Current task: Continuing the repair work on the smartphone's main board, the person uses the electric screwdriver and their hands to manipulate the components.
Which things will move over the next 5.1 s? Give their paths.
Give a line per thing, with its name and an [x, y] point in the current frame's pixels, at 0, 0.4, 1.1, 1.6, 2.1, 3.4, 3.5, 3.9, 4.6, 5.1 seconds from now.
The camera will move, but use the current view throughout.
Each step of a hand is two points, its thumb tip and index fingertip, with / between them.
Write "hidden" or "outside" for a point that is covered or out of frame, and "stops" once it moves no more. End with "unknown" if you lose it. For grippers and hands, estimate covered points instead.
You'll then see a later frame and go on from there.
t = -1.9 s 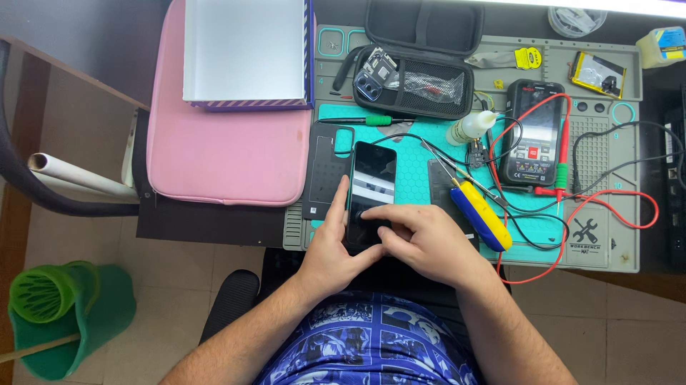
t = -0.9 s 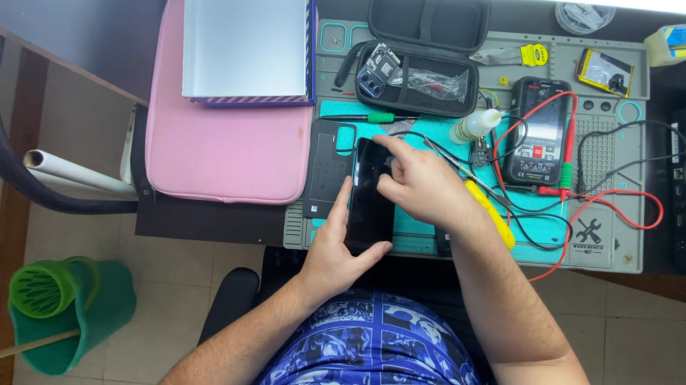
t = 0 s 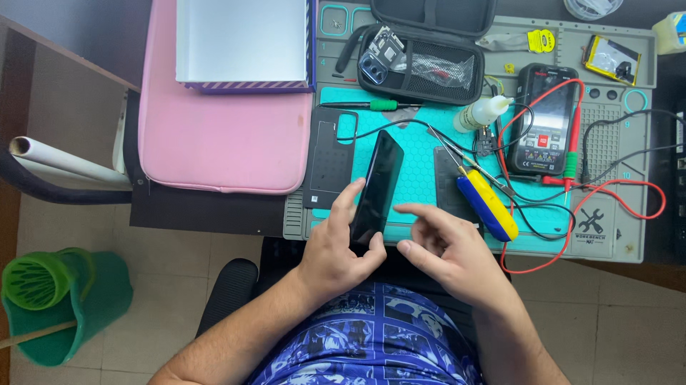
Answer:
smartphone with open back: [376, 190] [399, 200] [397, 191] stops
blue and yellow electric screwdriver: [487, 205] [487, 205] [487, 205] [487, 205] [487, 205] [483, 202] [477, 208] [468, 214] stops
left hand: [373, 238]/[362, 177] [393, 245]/[398, 233] [404, 244]/[407, 235] [403, 237]/[402, 225] [401, 242]/[397, 233] [381, 206]/[380, 186] [381, 207]/[379, 186] [381, 207]/[380, 186] [399, 178]/[384, 145] [398, 206]/[385, 153]
right hand: [403, 248]/[395, 208] [421, 236]/[400, 197] [412, 227]/[422, 180] [415, 217]/[418, 176] [448, 341]/[451, 350] [476, 209]/[483, 178] [476, 213]/[470, 181] [458, 212]/[454, 188] stops

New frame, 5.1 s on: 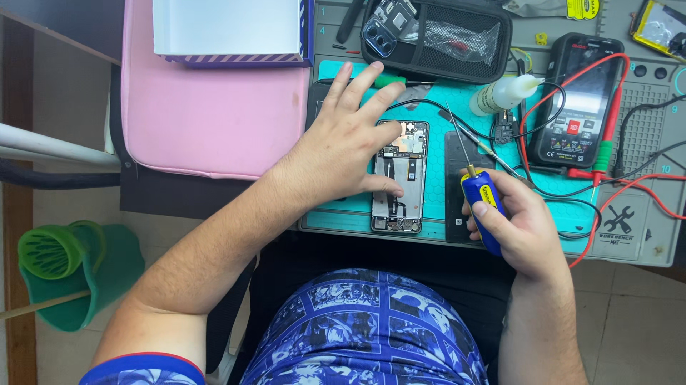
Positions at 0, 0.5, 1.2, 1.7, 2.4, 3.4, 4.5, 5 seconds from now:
left hand: [403, 198]/[391, 139] [397, 179]/[387, 131] [385, 193]/[395, 129] [352, 199]/[390, 130] [355, 196]/[396, 125] [353, 197]/[393, 123] [372, 165]/[365, 139] [391, 152]/[386, 126]

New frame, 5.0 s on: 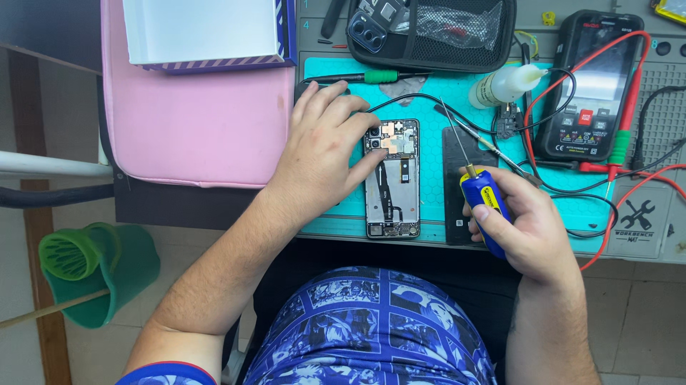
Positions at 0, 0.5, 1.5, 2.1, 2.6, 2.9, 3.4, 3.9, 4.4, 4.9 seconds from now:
blue and yellow electric screwdriver: [486, 210] [485, 210] [486, 210] [487, 210] [488, 210] [489, 209] [488, 209] [490, 211] [503, 225] [485, 269]
left hand: [384, 152]/[378, 125] [386, 157]/[376, 128] [386, 155]/[369, 127] [386, 157]/[371, 126] [360, 169]/[350, 151] [347, 211]/[336, 216] [391, 240]/[371, 208] [392, 245]/[378, 205] [392, 245]/[377, 205] [388, 240]/[387, 206]
right hand: [475, 209]/[467, 174] [474, 209]/[464, 175] [475, 210]/[465, 175] [475, 209]/[466, 175] [476, 207]/[467, 174] [475, 207]/[468, 172] [474, 206]/[465, 171] [482, 201]/[469, 168] [498, 225]/[495, 176] [484, 280]/[474, 216]

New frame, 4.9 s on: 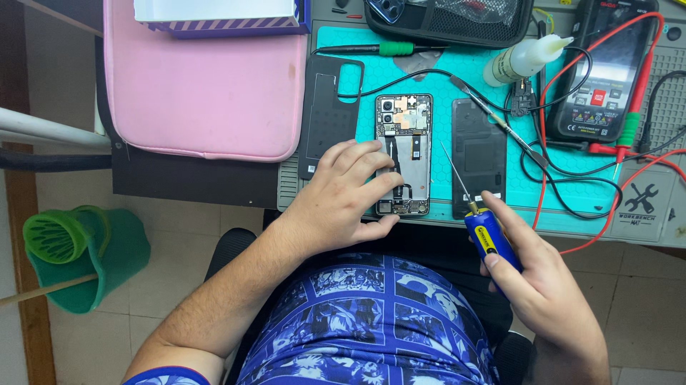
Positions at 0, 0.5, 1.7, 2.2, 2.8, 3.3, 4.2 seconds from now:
blue and yellow electric screwdriver: [493, 248] [487, 256] [477, 253] [477, 250] [478, 246] stops
left hand: [398, 217]/[398, 182] [409, 232]/[411, 180] [423, 226]/[419, 186] [424, 224]/[437, 165] stops
right hand: [492, 259]/[483, 196] [481, 263]/[475, 208] [467, 260]/[471, 201] [467, 255]/[472, 197] [468, 251]/[472, 193] stops

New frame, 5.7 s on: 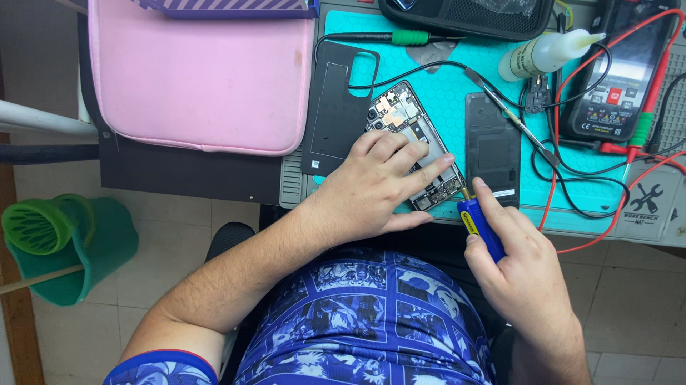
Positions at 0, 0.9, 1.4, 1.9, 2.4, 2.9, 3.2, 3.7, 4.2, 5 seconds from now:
smartphone with open back: [415, 147] [416, 142] [423, 130] stops
blue and yellow electric screwdriver: [483, 233] [516, 230] [528, 240] [527, 240] [518, 231] [519, 232] [548, 236] [525, 232] [533, 228] [547, 204]
left hand: [431, 224]/[449, 158] [415, 209]/[455, 155] [393, 196]/[443, 136] [413, 201]/[438, 149] [398, 200]/[397, 175] [402, 194]/[395, 167] stops
right hand: [473, 239]/[477, 179] [507, 239]/[519, 181] [510, 253]/[524, 200] [509, 255]/[505, 210] [502, 243]/[497, 205] [506, 244]/[496, 205] [535, 248]/[531, 210] [510, 245]/[506, 204] [521, 242]/[517, 203] [535, 217]/[535, 172]

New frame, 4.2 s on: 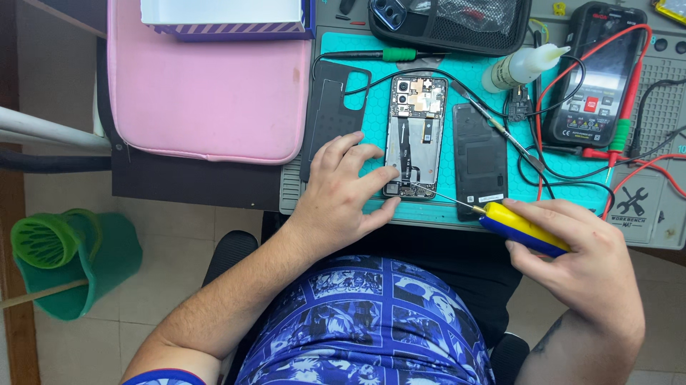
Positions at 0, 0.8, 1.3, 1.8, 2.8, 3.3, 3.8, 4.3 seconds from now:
blue and yellow electric screwdriver: [524, 230] [535, 207] [543, 235] [508, 218] [548, 233] [488, 231] [472, 200] [488, 214]
left hand: [398, 199]/[393, 176] [397, 198]/[393, 175] [397, 200]/[394, 176] [395, 198]/[389, 165] [390, 209]/[386, 205] [382, 240]/[387, 206] [380, 191]/[377, 198] [407, 194]/[398, 180]
right hand: [514, 244]/[507, 207] [525, 220]/[522, 176] [530, 244]/[525, 203] [501, 228]/[485, 189] [531, 243]/[530, 200] [460, 248]/[468, 199] [472, 202]/[460, 170] [474, 228]/[485, 178]

